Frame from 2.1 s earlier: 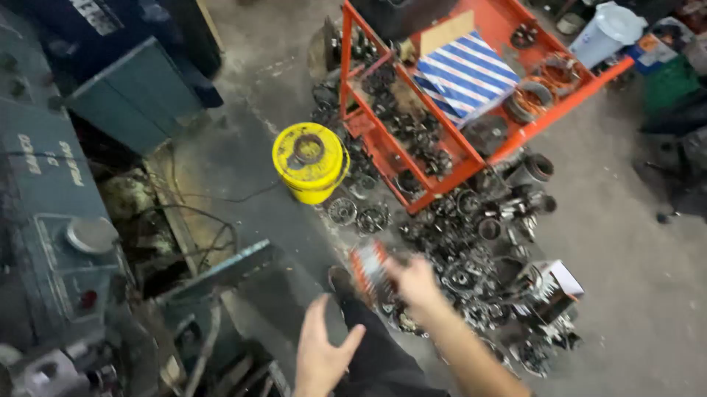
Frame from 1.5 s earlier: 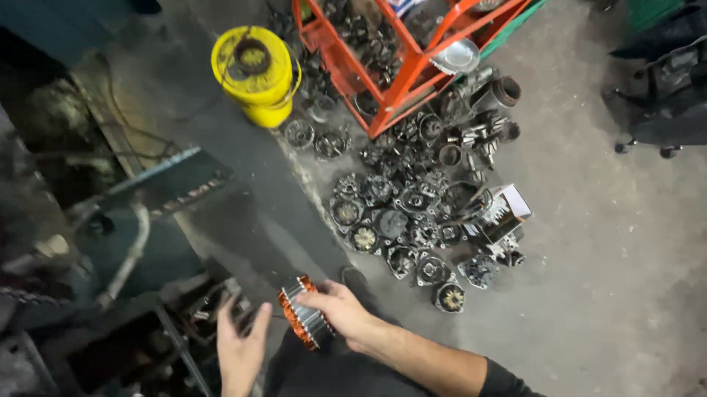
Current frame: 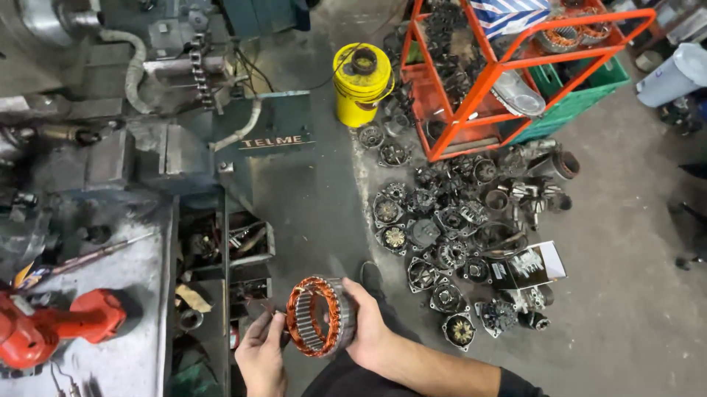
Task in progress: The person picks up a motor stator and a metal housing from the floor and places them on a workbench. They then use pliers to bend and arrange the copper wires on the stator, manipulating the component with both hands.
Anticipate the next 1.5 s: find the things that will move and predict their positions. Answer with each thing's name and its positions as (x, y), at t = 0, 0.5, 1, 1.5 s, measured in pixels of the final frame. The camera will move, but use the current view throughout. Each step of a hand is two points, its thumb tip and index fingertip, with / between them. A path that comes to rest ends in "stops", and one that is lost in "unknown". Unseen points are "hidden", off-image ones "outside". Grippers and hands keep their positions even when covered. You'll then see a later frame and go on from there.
ribbed stator with reddish copper windings: (320, 316) (314, 300) (309, 306) (302, 325)
left hand: (277, 317)/(275, 308) (242, 323)/(254, 313) (230, 350)/(248, 342) (243, 350)/(266, 347)
right hand: (345, 280)/(313, 287) (343, 266)/(315, 274) (337, 269)/(332, 291) (311, 288)/(306, 299)

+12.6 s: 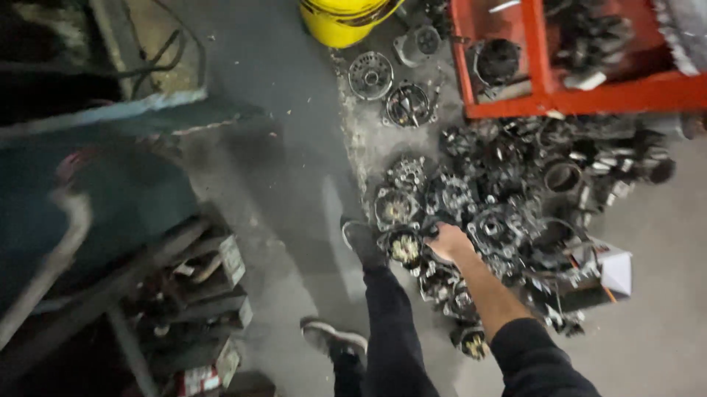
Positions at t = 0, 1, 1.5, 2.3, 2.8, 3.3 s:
round metal alternator housing: (405, 174) (398, 168) (358, 253) outside outside (420, 358)
right hand: (424, 240)/(438, 227) (406, 180)/(419, 152) (376, 247)/(400, 209) outside outside (413, 376)/(426, 349)

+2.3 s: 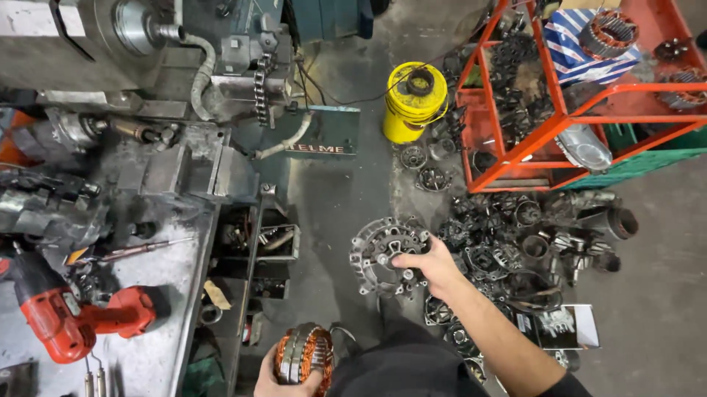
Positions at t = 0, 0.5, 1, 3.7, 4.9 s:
stator ring with bright copper windings: (304, 357) (304, 359) (305, 374) outside outside
round metal alternator housing: (390, 258) (391, 250) (420, 260) hidden hidden
left hand: (317, 362)/(280, 345) (317, 364)/(285, 343) (319, 378)/(282, 360) outside outside
right hand: (395, 262)/(400, 235) (423, 242)/(400, 241) (412, 265)/(427, 263) unknown

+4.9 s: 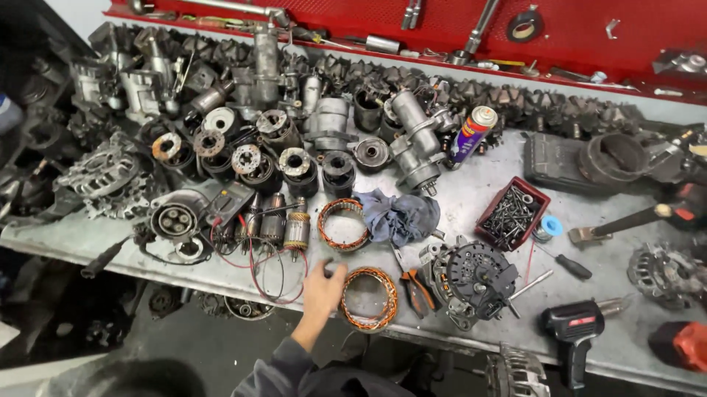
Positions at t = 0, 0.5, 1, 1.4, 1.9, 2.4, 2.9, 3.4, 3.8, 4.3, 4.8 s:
stator ring with dark copper windings: (344, 225) (352, 217) (396, 213) (412, 216) (445, 219) stops
blue rag: (398, 216) (398, 216) (443, 209) (456, 205) (452, 185) stops
alternator with black rear cover: (470, 282) (470, 282) (470, 282) (470, 282) (479, 277) (482, 273) (494, 283) (540, 256) (554, 233) (542, 229) (542, 229)
orange-handled needle-nose pliers: (412, 282) (412, 282) (412, 282) (412, 282) (412, 282) (412, 282) (412, 282) (412, 282) (412, 282) (443, 267) (434, 290)
left hand: (346, 267)/(332, 263) (358, 240)/(339, 229) (389, 232)/(380, 236) (408, 224)/(398, 212) (442, 237)/(437, 248) (446, 238)/(458, 260) (448, 281)/(453, 285) (498, 261)/(501, 262) (512, 244)/(506, 246) (438, 284)/(427, 264) (446, 283)/(425, 270)

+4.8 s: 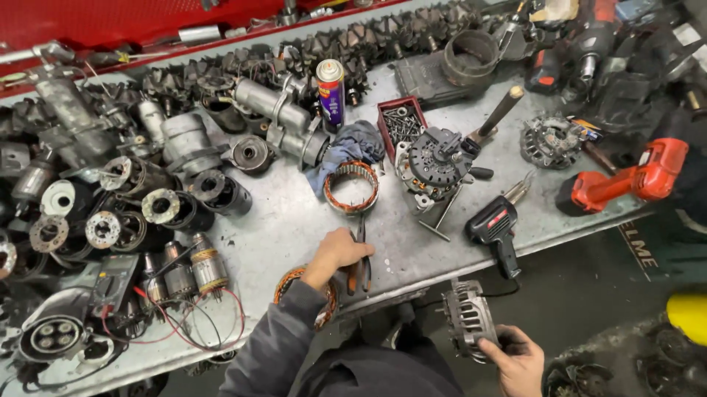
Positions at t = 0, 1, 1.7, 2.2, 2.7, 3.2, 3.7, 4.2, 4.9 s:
round metal alternator housing: (470, 320) (410, 258) (401, 256) (381, 263) stops
orange-handled needle-nose pliers: (360, 259) (277, 212) (277, 214) (269, 223) (260, 234) stops
left hand: (370, 246)/(349, 242) (280, 224)/(273, 219) (276, 221)/(272, 220) (313, 141)/(307, 133) (291, 185)/(284, 175) (312, 343)/(295, 319) (315, 322)/(305, 313) (288, 296)/(294, 271) (279, 271)/(282, 263)
right hand: (484, 340)/(490, 328) (445, 263)/(427, 251) (438, 256)/(436, 261) (268, 346)/(277, 338) outside (352, 350)/(353, 335) (332, 326)/(335, 301) (311, 302)/(312, 293) (319, 296)/(328, 278)

